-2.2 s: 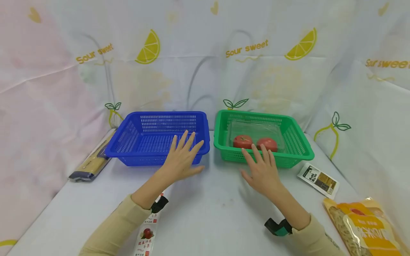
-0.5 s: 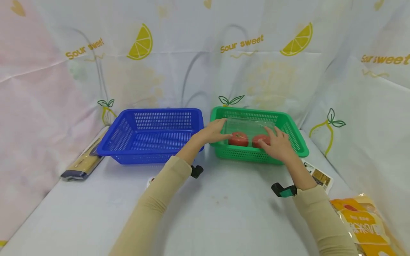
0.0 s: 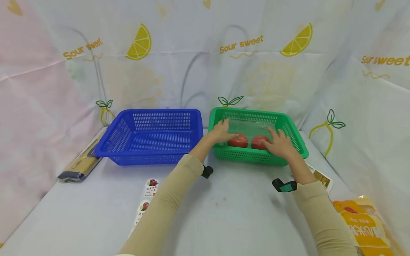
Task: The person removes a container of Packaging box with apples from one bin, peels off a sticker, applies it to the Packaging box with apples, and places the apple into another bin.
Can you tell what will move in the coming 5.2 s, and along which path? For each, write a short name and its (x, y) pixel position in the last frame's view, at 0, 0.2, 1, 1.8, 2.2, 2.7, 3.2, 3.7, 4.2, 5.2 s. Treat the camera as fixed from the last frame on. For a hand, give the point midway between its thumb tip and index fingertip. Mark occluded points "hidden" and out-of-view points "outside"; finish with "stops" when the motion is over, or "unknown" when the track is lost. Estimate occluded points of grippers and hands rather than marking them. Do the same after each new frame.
clear plastic box with red fruit: (249, 133) (249, 133) (250, 134) (250, 133) (250, 134) (251, 133) (251, 131) (250, 127) (246, 126) (237, 121)
right hand: (262, 134) (264, 134) (263, 134) (263, 133) (263, 133) (263, 133) (265, 128) (264, 123) (263, 120) (255, 115)

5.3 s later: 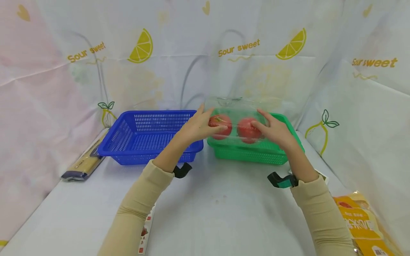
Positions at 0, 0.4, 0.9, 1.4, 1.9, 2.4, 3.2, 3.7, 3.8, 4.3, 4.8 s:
clear plastic box with red fruit: (234, 120) (227, 124) (219, 134) (213, 150) (209, 172) (208, 189) (205, 189) (205, 188) stops
left hand: (217, 117) (207, 121) (197, 135) (190, 154) (185, 180) (185, 199) (183, 198) (182, 197) (182, 197) (183, 194) (175, 190)
right hand: (252, 115) (246, 119) (240, 131) (237, 147) (233, 170) (230, 185) (225, 187) (225, 185) (226, 185) (224, 182) (225, 179)

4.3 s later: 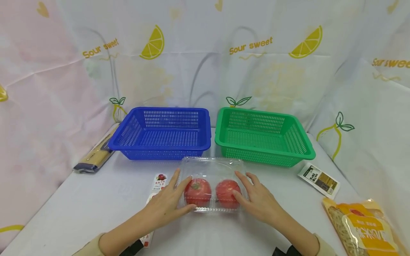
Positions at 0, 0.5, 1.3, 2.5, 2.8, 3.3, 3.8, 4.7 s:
strip of fruit stickers: (154, 198) (154, 198) (154, 198) (148, 206) (145, 205) (145, 204) (144, 200) (157, 182)
apple label sticker: (160, 181) (160, 181) (160, 181) (160, 181) (160, 181) (160, 181) (156, 178) (172, 157)
left hand: (189, 192) (181, 187) (144, 188) (149, 194) (145, 194) (144, 193) (142, 193) (157, 172)
right hand: (231, 182) (232, 179) (225, 173) (196, 192) stops

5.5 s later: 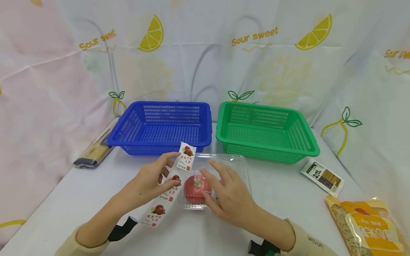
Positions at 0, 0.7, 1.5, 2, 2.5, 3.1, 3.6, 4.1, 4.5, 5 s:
strip of fruit stickers: (170, 188) (182, 200) (183, 198) (182, 197) (181, 197) (177, 196) (173, 197) (163, 196) (150, 194) (140, 199)
apple label sticker: (186, 156) (201, 174) (200, 179) (202, 177) (203, 176) (206, 174) (205, 174) (200, 185) stops
left hand: (176, 170) (192, 188) (188, 192) (187, 192) (187, 190) (183, 188) (178, 187) (170, 183) (154, 179) (147, 183)
right hand: (198, 181) (198, 180) (200, 186) (204, 191) (207, 190) (212, 186) (214, 185) stops

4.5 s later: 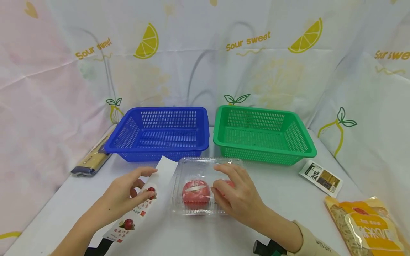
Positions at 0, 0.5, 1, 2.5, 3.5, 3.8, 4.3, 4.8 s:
strip of fruit stickers: (146, 200) (138, 205) (147, 211) stops
apple label sticker: (197, 188) (197, 188) (197, 188) (199, 182) (203, 175) (204, 174) (205, 174) (211, 172)
left hand: (151, 184) (144, 188) (144, 197) (175, 190) (189, 175) (192, 174) (197, 175) (204, 175)
right hand: (212, 188) (213, 187) (212, 187) (214, 183) (213, 180) stops

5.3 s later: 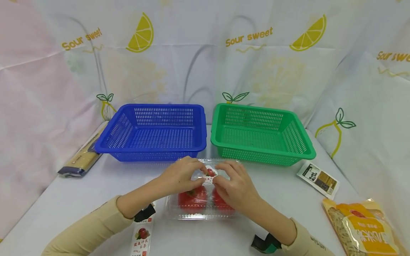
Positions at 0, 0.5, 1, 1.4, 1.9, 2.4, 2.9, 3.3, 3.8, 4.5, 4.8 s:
left hand: (203, 179) (199, 178) (203, 176) (204, 177) (204, 180) (198, 175) (205, 180) (205, 187) (201, 195) (198, 197) (194, 187)
right hand: (212, 183) (212, 185) (211, 186) (212, 187) (215, 188) (215, 177) (206, 180) (206, 186) (207, 194) (210, 195) (210, 187)

